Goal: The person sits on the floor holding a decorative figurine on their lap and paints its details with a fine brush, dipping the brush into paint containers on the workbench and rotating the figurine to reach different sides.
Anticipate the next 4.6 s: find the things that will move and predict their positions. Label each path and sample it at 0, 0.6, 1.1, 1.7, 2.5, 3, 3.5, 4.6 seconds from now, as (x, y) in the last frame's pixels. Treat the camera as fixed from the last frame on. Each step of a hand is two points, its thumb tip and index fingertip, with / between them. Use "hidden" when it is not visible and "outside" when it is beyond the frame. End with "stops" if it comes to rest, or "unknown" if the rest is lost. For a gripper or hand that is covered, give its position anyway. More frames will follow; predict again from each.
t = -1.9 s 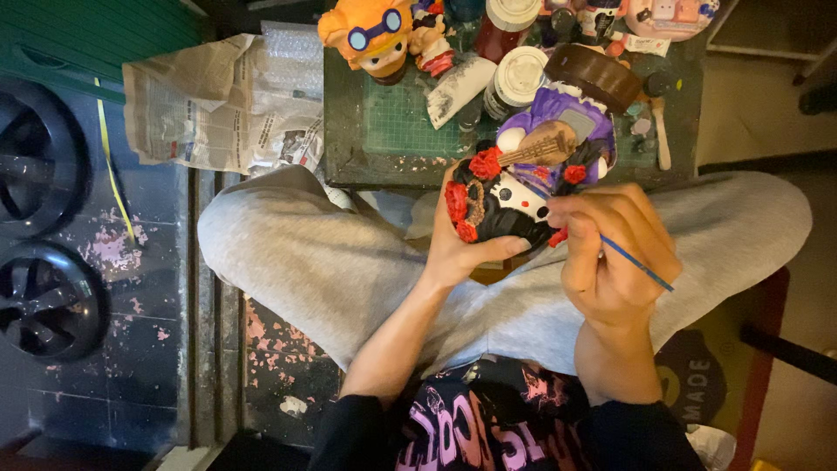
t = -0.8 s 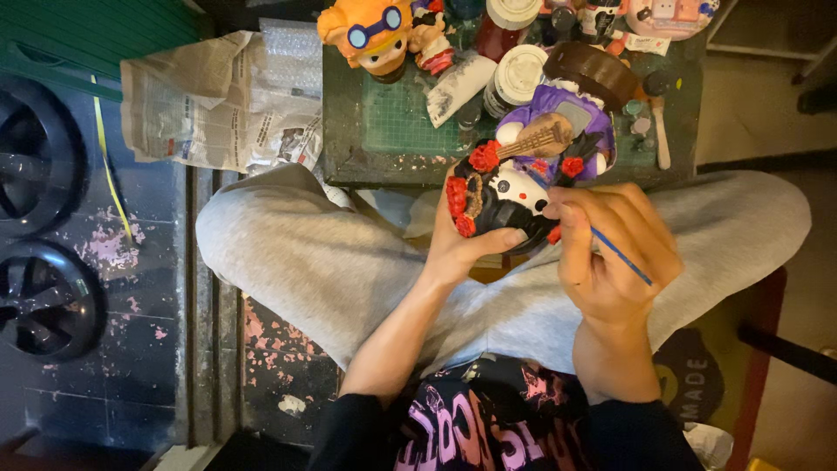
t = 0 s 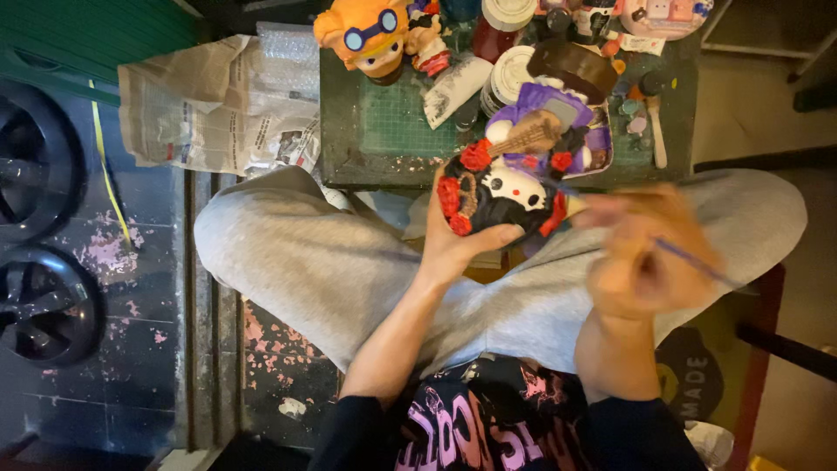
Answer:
black-haired figurine in purple dress: (526, 147) (454, 110) (455, 110) (454, 112) (458, 115) (487, 123) (514, 142) (517, 141)
fine blue paintbrush: (657, 243) (630, 124) (613, 110) (588, 99) (670, 115) (629, 232) (609, 218) (578, 218)
left hand: (515, 232)/(477, 157) (471, 192)/(404, 132) (467, 192)/(411, 135) (468, 193)/(414, 136) (468, 201)/(416, 139) (488, 218)/(422, 142) (498, 241)/(445, 150) (502, 239)/(448, 148)
right hand: (642, 214)/(618, 215) (625, 106)/(604, 120) (598, 95)/(584, 114) (572, 85)/(564, 107) (717, 95)/(660, 126) (618, 208)/(586, 204) (563, 193)/(557, 180) (530, 184)/(534, 179)

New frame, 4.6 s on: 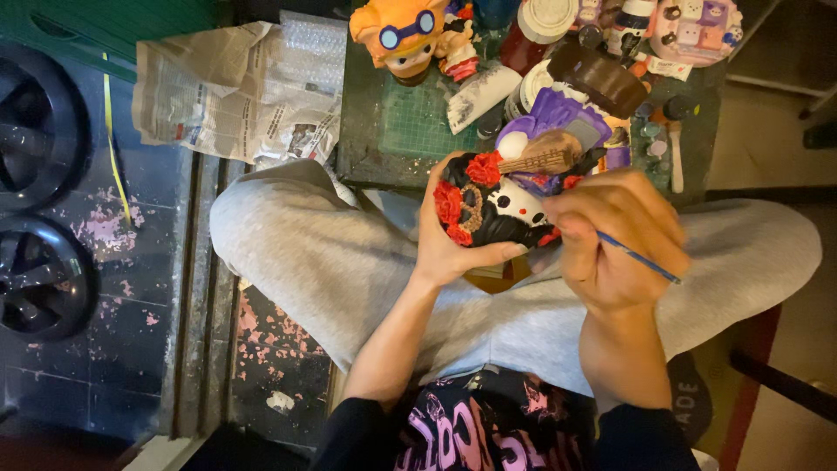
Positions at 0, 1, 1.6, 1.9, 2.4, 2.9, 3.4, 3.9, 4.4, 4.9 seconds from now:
black-haired figurine in purple dress: (539, 154) (534, 158) (537, 158) (535, 159) (533, 159) (546, 191) (549, 195) (549, 194) (545, 185) (544, 177)
fine blue paintbrush: (604, 238) (634, 221) (634, 222) (633, 220) (650, 220) (637, 301) (640, 290) (641, 280) (638, 280) (630, 276)
left hand: (515, 251)/(467, 155) (510, 255)/(465, 158) (511, 255)/(467, 159) (510, 255)/(468, 159) (506, 256)/(465, 160) (495, 282)/(471, 170) (497, 284)/(477, 173) (499, 285)/(477, 173) (505, 278)/(472, 167) (517, 272)/(474, 168)
right hand: (560, 200)/(561, 194) (594, 194)/(577, 190) (601, 197)/(578, 193) (600, 197)/(580, 194) (626, 199)/(589, 195) (608, 298)/(576, 247) (610, 294)/(580, 243) (613, 284)/(581, 237) (600, 279)/(584, 236) (586, 259)/(584, 223)

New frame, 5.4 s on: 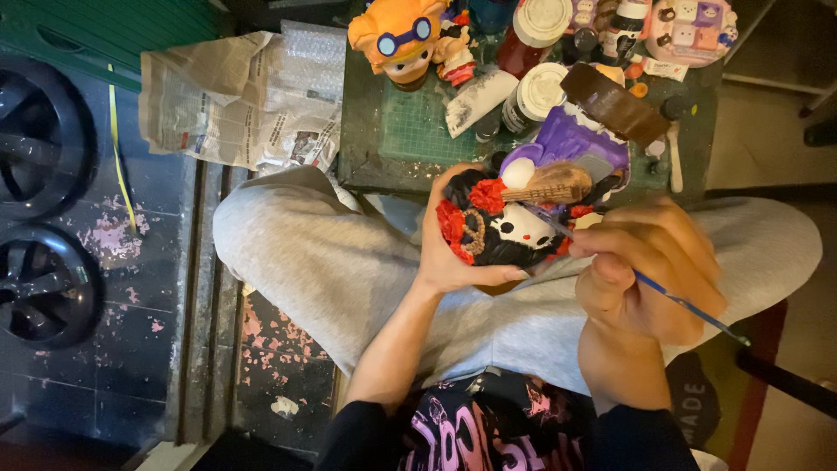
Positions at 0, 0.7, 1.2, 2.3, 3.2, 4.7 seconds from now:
fine blue paintbrush: (638, 275) (628, 268) (623, 267) (629, 264) (680, 368) (619, 229)
left hand: (516, 272)/(475, 171) (523, 272)/(477, 169) (523, 271)/(477, 170) (524, 269)/(478, 169) (521, 281)/(469, 178) (521, 255)/(495, 177)
right hand: (600, 261)/(589, 223) (585, 250)/(588, 220) (582, 251)/(585, 220) (592, 243)/(590, 221) (729, 400)/(676, 328) (577, 201)/(584, 197)

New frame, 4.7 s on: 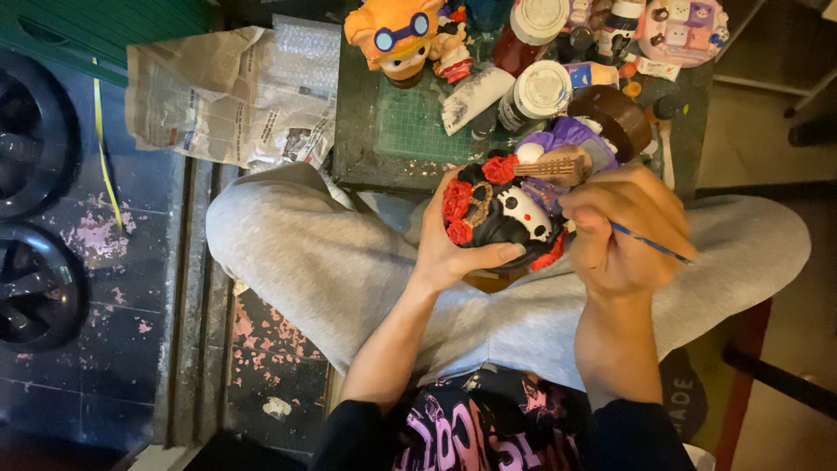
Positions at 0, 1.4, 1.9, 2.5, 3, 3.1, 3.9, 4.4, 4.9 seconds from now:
fine blue paintbrush: (615, 226) (610, 229) (601, 227) (596, 224) (610, 213) (625, 219) (626, 243) (612, 248) (618, 252)
right hand: (574, 198)/(580, 194) (569, 197)/(576, 191) (563, 194)/(570, 192) (557, 192)/(566, 194) (574, 187)/(575, 190) (592, 195)/(584, 192) (587, 219)/(590, 206) (570, 226)/(575, 210) (576, 227)/(579, 210)

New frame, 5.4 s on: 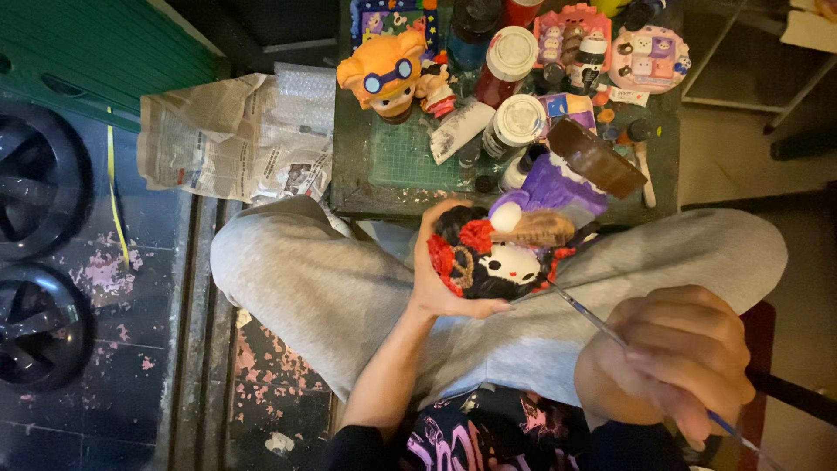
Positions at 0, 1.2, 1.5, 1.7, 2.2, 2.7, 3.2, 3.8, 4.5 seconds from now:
black-haired figurine in purple dress: (530, 220) (532, 217) (529, 216) (528, 211) (530, 211) (523, 188) (523, 191) (519, 223) (510, 271)
fine blue paintbrush: (660, 373) (600, 327) (655, 344) (609, 325) (595, 324) (594, 316) (576, 252) (710, 249) (559, 190)
left hand: (501, 302)/(460, 205) (504, 303)/(464, 204) (502, 301)/(462, 204) (501, 298)/(464, 200) (503, 299)/(464, 199) (495, 269)/(471, 192) (497, 259)/(479, 200) (495, 251)/(499, 193) (505, 255)/(513, 239)
right hand: (693, 435)/(635, 347) (568, 327)/(560, 278) (633, 353)/(599, 292) (582, 316)/(569, 277) (550, 314)/(554, 273) (559, 301)/(555, 264) (542, 218)/(547, 215) (739, 257)/(700, 238) (536, 189)/(546, 208)

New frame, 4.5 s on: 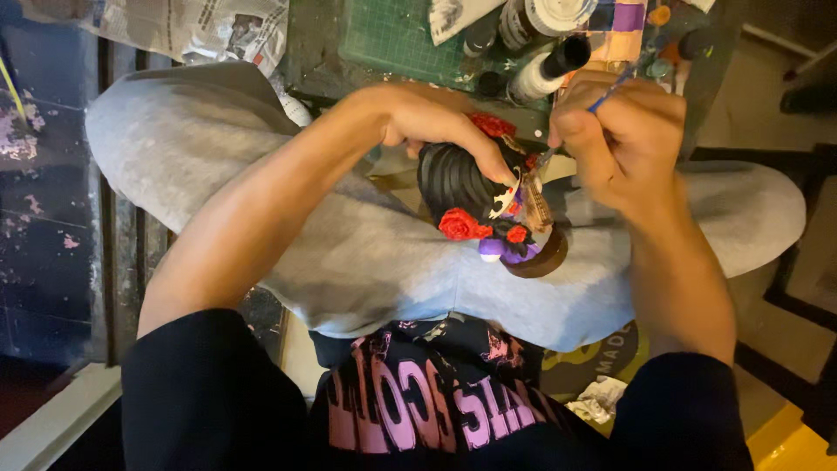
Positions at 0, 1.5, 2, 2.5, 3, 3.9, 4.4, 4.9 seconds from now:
black-haired figurine in purple dress: (500, 200) (482, 198) (482, 197) (479, 196) (491, 180) (535, 26) stops
fine blue paintbrush: (588, 110) (530, 137) (527, 142) (522, 142) (712, 149) (583, 177) (591, 156) (594, 151)
left hand: (502, 183)/(509, 162) (485, 184)/(468, 176) (486, 186)/(467, 178) (484, 187)/(463, 178) (477, 167)/(477, 149) (497, 142)/(471, 50) stops
right hand: (562, 104)/(564, 132) (509, 139)/(521, 146) (508, 146)/(515, 150) (501, 149)/(507, 148) (763, 136)/(718, 140) (587, 162)/(567, 145) (599, 114)/(577, 117) (596, 104)/(577, 99)

